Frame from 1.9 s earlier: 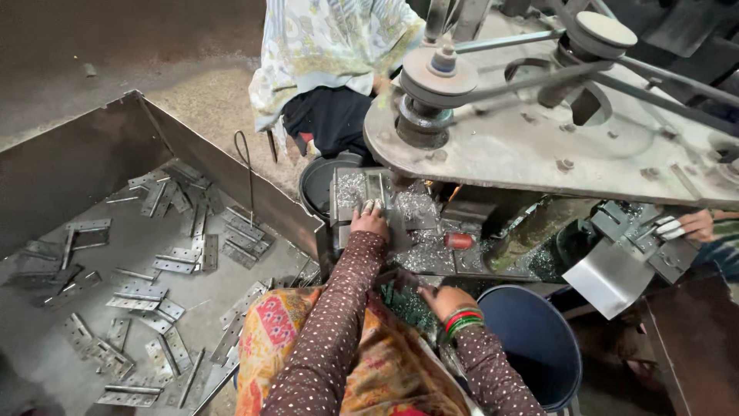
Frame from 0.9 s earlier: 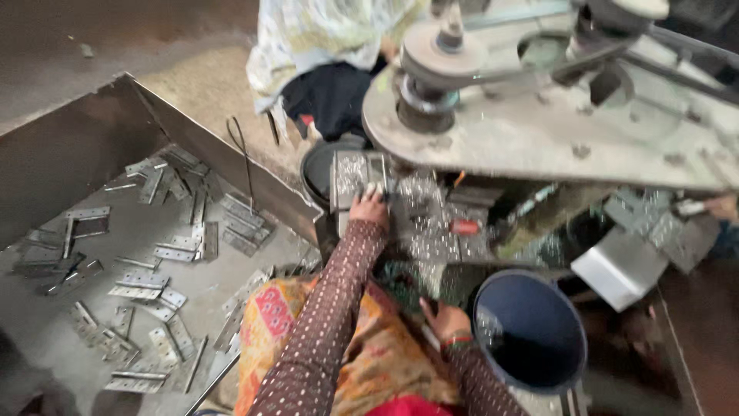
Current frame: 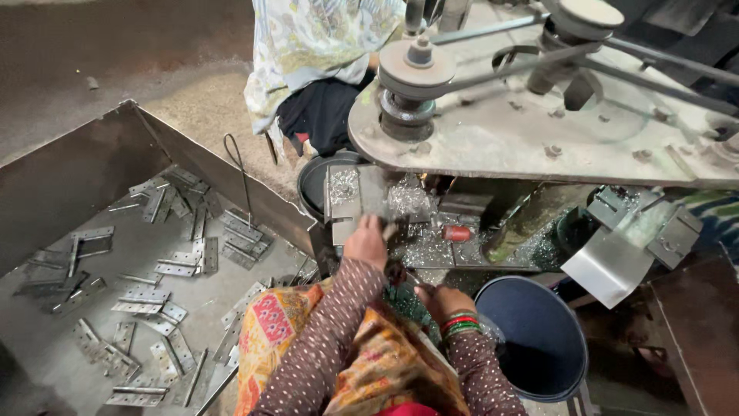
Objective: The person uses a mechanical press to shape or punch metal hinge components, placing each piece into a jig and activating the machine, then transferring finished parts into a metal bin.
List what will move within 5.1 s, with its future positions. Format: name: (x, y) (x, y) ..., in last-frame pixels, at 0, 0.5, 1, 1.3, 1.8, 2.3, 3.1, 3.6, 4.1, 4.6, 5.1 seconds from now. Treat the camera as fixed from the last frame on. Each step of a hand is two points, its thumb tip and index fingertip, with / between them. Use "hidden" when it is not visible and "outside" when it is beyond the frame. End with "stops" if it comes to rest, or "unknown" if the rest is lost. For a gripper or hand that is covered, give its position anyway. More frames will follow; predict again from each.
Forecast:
metal press lever handle: (419, 284) (417, 282) (418, 284) (426, 296) (424, 292) (427, 301) (428, 282) (430, 299) (430, 290) (434, 286) (434, 285)
steel hinge: (379, 217) (362, 220) (380, 212) (384, 210) (382, 216) (382, 202) (379, 191) (382, 192) (372, 178) stops
steel hinge: (204, 255) (204, 255) (204, 255) (204, 255) (204, 255) (204, 255) (204, 255) (204, 255) (204, 255) (204, 258) (203, 238)
left hand: (386, 232)/(378, 224) (366, 241)/(357, 213) (398, 232)/(382, 226) (395, 231)/(385, 222) (390, 236)/(388, 226) (390, 231)/(384, 222) (386, 225)/(385, 217) (389, 221)/(387, 215) (392, 224)/(387, 215) (227, 260)/(221, 245) (219, 252)/(221, 241)
right hand: (416, 288)/(423, 291) (416, 287)/(439, 305) (418, 288)/(439, 299) (421, 296)/(438, 306) (423, 295)/(446, 309) (423, 297)/(438, 305) (432, 286)/(454, 300) (427, 299)/(446, 311) (433, 299)/(447, 305) (421, 278)/(442, 285) (421, 271)/(443, 277)

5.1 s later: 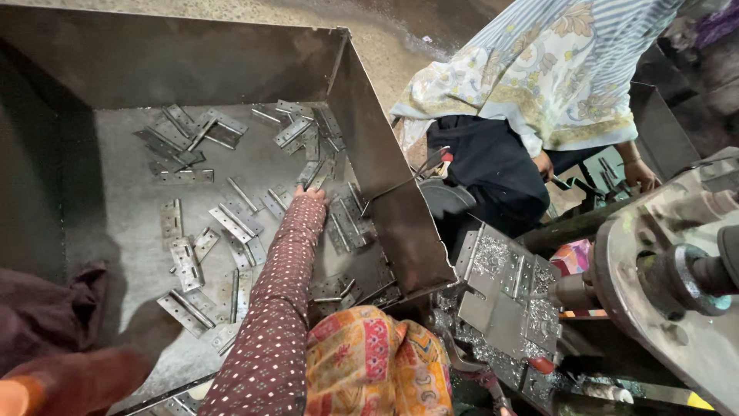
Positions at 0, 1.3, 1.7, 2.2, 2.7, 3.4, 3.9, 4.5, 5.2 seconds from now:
metal press lever handle: (497, 393) (500, 389) (499, 391) (481, 401) (482, 394) (477, 402) (489, 400) (479, 405) (500, 395)
steel hinge: (312, 191) (497, 303) (507, 302) (512, 293) (516, 273) (514, 271) (522, 267) (524, 265) (511, 334)
left hand: (315, 213)/(322, 202) (498, 336)/(486, 302) (500, 333)/(493, 314) (504, 319)/(498, 306) (503, 302)/(498, 290) (499, 300)/(493, 291) (503, 299)/(499, 287) (504, 300)/(502, 287) (512, 367)/(512, 347)
right hand: (498, 374)/(505, 388) (500, 398)/outside (501, 397)/outside (480, 409)/(481, 415) (482, 403)/(485, 414) (478, 403)/outside (488, 401)/outside (479, 412)/outside (501, 402)/outside

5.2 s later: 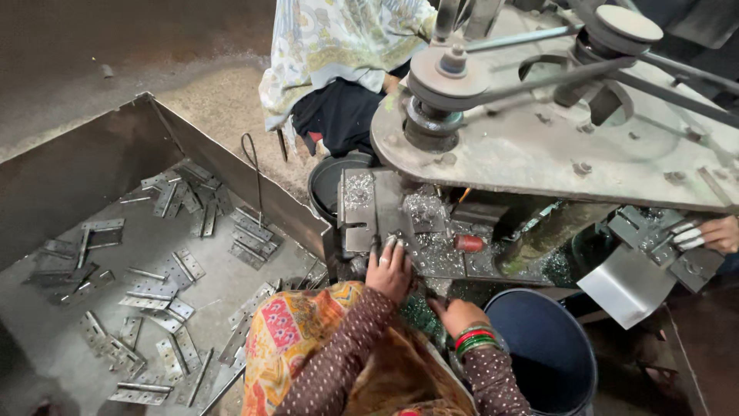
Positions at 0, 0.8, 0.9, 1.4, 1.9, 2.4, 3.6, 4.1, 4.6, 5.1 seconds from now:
metal press lever handle: (432, 297) (429, 297) (428, 294) (434, 310) (431, 304) (433, 295) (432, 288) (431, 309) stops
steel hinge: (390, 245) (379, 233) (394, 238) (394, 214) (393, 216) (394, 211) (394, 207) (395, 204) (393, 194) (390, 181)
left hand: (410, 269)/(405, 255) (402, 258)/(377, 244) (407, 262)/(391, 250) (406, 232)/(394, 218) (407, 236)/(393, 219) (403, 235)/(396, 228) (399, 231)/(395, 229) (398, 235)/(396, 228) (397, 225)/(392, 216) (393, 221)/(391, 215)
right hand: (430, 302)/(451, 318) (428, 300)/(448, 317) (427, 299)/(448, 316) (429, 310)/(449, 322) (430, 309)/(448, 320) (436, 303)/(453, 323) (433, 293)/(453, 310) (430, 309)/(447, 316) (431, 320)/(446, 324) (429, 313)/(447, 330)

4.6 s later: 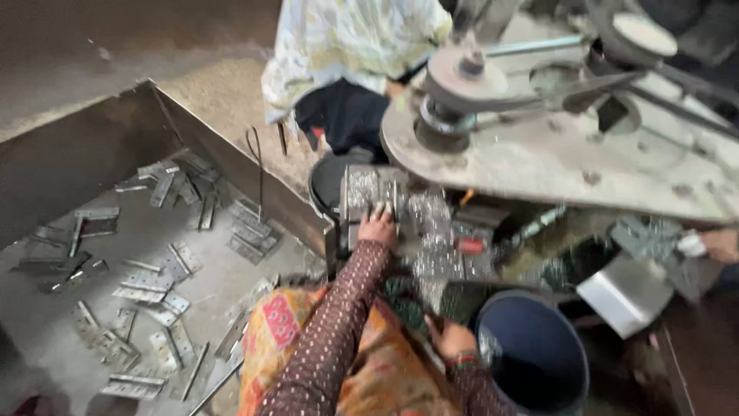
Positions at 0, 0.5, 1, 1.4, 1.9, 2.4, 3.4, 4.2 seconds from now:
metal press lever handle: (430, 317) (426, 313) (434, 303) (434, 298) (427, 299) (426, 302) (430, 303) (427, 320)
steel hinge: hidden hidden hidden (211, 346) (339, 230) (394, 241) (393, 209) (392, 199)
left hand: (396, 228)/(391, 217) (393, 223)/(390, 217) (267, 272)/(264, 263) (221, 348)/(215, 341) (349, 238)/(338, 222) (409, 270)/(394, 247) (402, 229)/(393, 222) (392, 232)/(387, 222)
right hand: (426, 324)/(440, 328) (424, 316)/(440, 334) (438, 306)/(458, 317) (433, 306)/(454, 310) (426, 305)/(446, 314) (425, 306)/(446, 314) (429, 308)/(447, 320) (424, 324)/(438, 324)

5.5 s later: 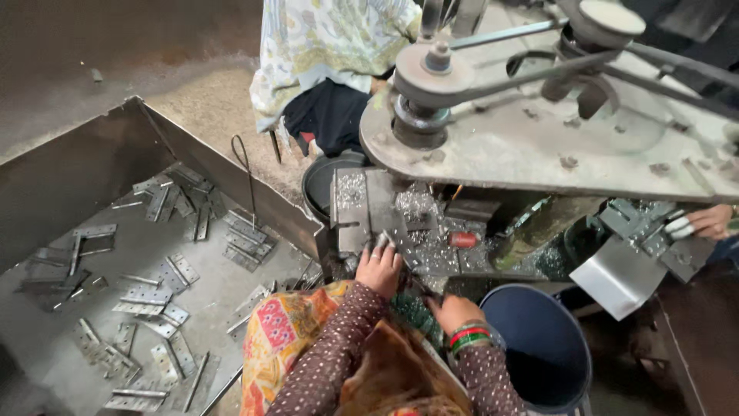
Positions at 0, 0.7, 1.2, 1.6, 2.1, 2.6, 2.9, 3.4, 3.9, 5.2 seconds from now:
metal press lever handle: (428, 294) (429, 296) (431, 304) (433, 307) (433, 313) (430, 291) (428, 292) (429, 299) (429, 313) (433, 295)
steel hinge: (389, 244) (379, 231) (387, 217) (389, 215) (389, 210) (389, 210) (387, 208) (385, 197) (386, 197) (383, 186)
left hand: (395, 266)/(396, 252) (399, 254)/(372, 235) (396, 238)/(386, 231) (395, 240)/(389, 230) (391, 257)/(388, 245) (406, 293)/(403, 274) (396, 237)/(388, 231) (388, 227)/(383, 225) (389, 233)/(385, 224) (209, 323)/(207, 310)
right hand: (426, 300)/(446, 311) (425, 301)/(448, 316) (429, 308)/(448, 321) (429, 308)/(443, 319) (432, 318)/(451, 330) (427, 294)/(451, 311) (427, 296)/(450, 313) (428, 303)/(449, 316) (426, 314)/(443, 318) (438, 300)/(457, 307)

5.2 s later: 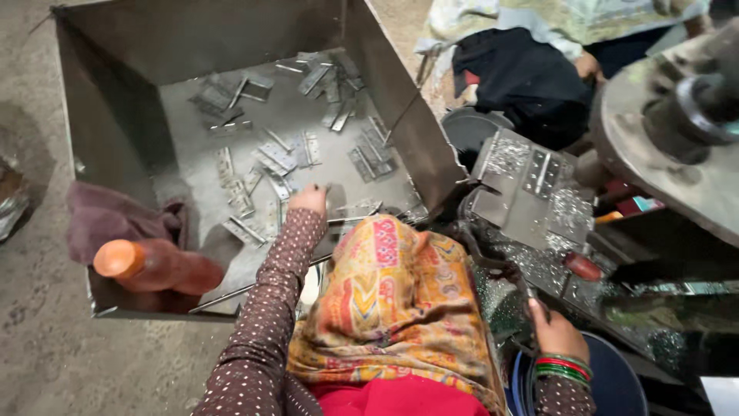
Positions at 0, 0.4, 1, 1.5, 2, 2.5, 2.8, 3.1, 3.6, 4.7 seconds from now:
metal press lever handle: (529, 294) (526, 292) (531, 293) (527, 295) (516, 305) (529, 289) (511, 313) (525, 295) (513, 311) (509, 315)
steel hinge: hidden (337, 216) (340, 193) (522, 215) (524, 197) (533, 192) (533, 191) (533, 185) (536, 181) (538, 170)
left hand: (320, 204)/(322, 193) (340, 230)/(344, 219) (348, 212)/(326, 188) (527, 246)/(525, 217) (526, 224)/(514, 210) (523, 222)/(517, 216) (518, 228)/(517, 220) (516, 218)/(512, 216) (521, 220)/(514, 212) (520, 208)/(517, 206)
right hand: (535, 302)/(545, 318) (533, 299)/(546, 315) (533, 298)/(543, 318) (529, 299)/(542, 317) (517, 304)/(532, 320) (534, 296)/(542, 326) (514, 316)/(508, 325) (528, 301)/(538, 326) (513, 307)/(522, 332) (509, 314)/(515, 329)

